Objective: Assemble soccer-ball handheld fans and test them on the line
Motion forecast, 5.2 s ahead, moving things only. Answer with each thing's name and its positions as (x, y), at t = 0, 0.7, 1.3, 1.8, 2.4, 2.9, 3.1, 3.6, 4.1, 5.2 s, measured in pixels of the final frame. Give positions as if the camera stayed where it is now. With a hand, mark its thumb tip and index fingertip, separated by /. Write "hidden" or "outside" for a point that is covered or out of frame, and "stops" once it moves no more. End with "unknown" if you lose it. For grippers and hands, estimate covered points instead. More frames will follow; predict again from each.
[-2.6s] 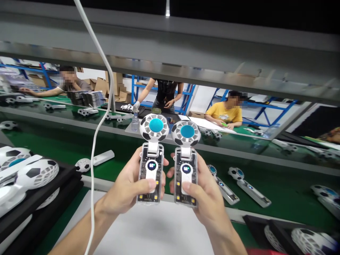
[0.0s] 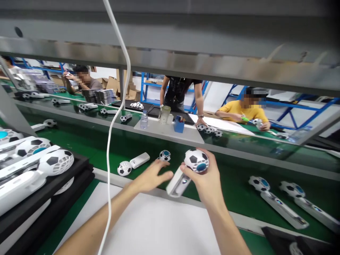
soccer-ball handheld fan: (163, 160) (193, 183) stops
soccer-ball handheld fan: (187, 172) (176, 171) (171, 170) (138, 157) (139, 181) stops
soccer-ball handheld fan: (133, 164) (133, 164) (133, 164) (133, 164) (155, 180) (148, 177) (148, 176) (141, 181) (139, 189) (140, 193)
left hand: (172, 175)/(171, 167) (167, 190)/(174, 179) (163, 177)/(166, 171) (142, 159)/(139, 154) (156, 158)/(156, 156) (147, 148)/(149, 150) (145, 142)/(148, 147) (170, 168)/(151, 135) (169, 171)/(151, 134) (167, 169)/(154, 142)
right hand: (180, 164)/(195, 150) (181, 171)/(184, 151) (175, 168)/(182, 147) (187, 164)/(185, 156) (167, 190)/(162, 165) (164, 189)/(154, 173) (159, 190)/(152, 167) (155, 191)/(152, 164) (146, 204)/(147, 176) (146, 208)/(143, 184)

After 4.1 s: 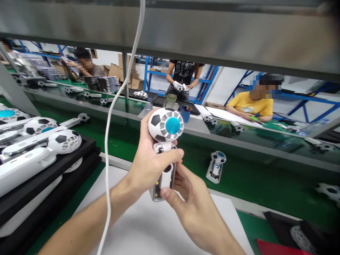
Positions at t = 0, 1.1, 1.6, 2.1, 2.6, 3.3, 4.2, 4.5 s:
soccer-ball handheld fan: (165, 152) (163, 156) (166, 154) (161, 156) (172, 159) (188, 153) (176, 156) (188, 154)
soccer-ball handheld fan: (76, 120) (76, 120) (76, 120) (76, 120) (76, 120) (76, 120) (76, 120) (115, 129)
left hand: (183, 151)/(162, 114) (179, 150)/(163, 124) (188, 156)/(165, 114) (175, 143)/(158, 122) (177, 137)/(162, 127) (133, 133)/(128, 129) (118, 137)/(107, 129) (117, 140)/(108, 132)
right hand: (157, 182)/(157, 157) (158, 185)/(152, 164) (155, 190)/(157, 163) (162, 171)/(155, 160) (179, 165)/(164, 160) (184, 156)/(181, 149) (171, 170)/(171, 149) (180, 178)/(182, 142)

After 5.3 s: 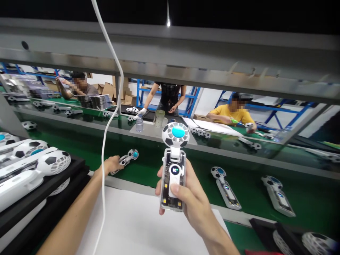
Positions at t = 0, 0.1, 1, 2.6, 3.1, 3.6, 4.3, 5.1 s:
soccer-ball handheld fan: (174, 166) (177, 166) (181, 172) hidden (209, 169) (179, 174) (188, 179) (188, 179)
soccer-ball handheld fan: (126, 159) (128, 160) (153, 146) (135, 136) (155, 148) (157, 153) (165, 160) (210, 175)
left hand: (124, 163)/(122, 161) (128, 163)/(126, 162) (150, 149)/(151, 144) (143, 149)/(149, 137) (159, 167)/(156, 143) (164, 171)/(161, 144) (172, 179)/(168, 151) (155, 162)/(159, 145)
right hand: (169, 181)/(172, 154) (171, 178)/(174, 155) (185, 195)/(169, 161) unknown

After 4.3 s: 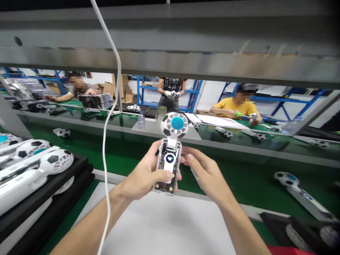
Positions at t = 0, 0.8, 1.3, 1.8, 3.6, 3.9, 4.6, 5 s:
soccer-ball handheld fan: (171, 152) (221, 168) hidden hidden (248, 181) stops
soccer-ball handheld fan: (62, 132) (62, 132) (62, 132) (62, 132) (62, 132) (62, 132) (151, 144) (179, 147)
left hand: (178, 173)/(173, 146) (159, 158)/(162, 140) (143, 148)/(149, 137) (144, 148)/(151, 141) (138, 142)/(136, 139) (133, 141)/(129, 137) (127, 137)/(124, 135) (173, 132)/(170, 135)
right hand: (186, 152)/(179, 148) (196, 163)/(193, 161) unknown

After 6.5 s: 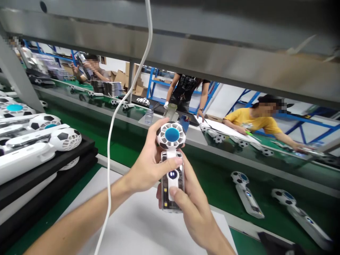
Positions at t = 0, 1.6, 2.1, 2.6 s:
soccer-ball handheld fan: (172, 164) hidden hidden (192, 178)
left hand: (182, 158)/(169, 120) (173, 144)/(182, 138) (165, 138)/(170, 141) (165, 137)/(169, 140)

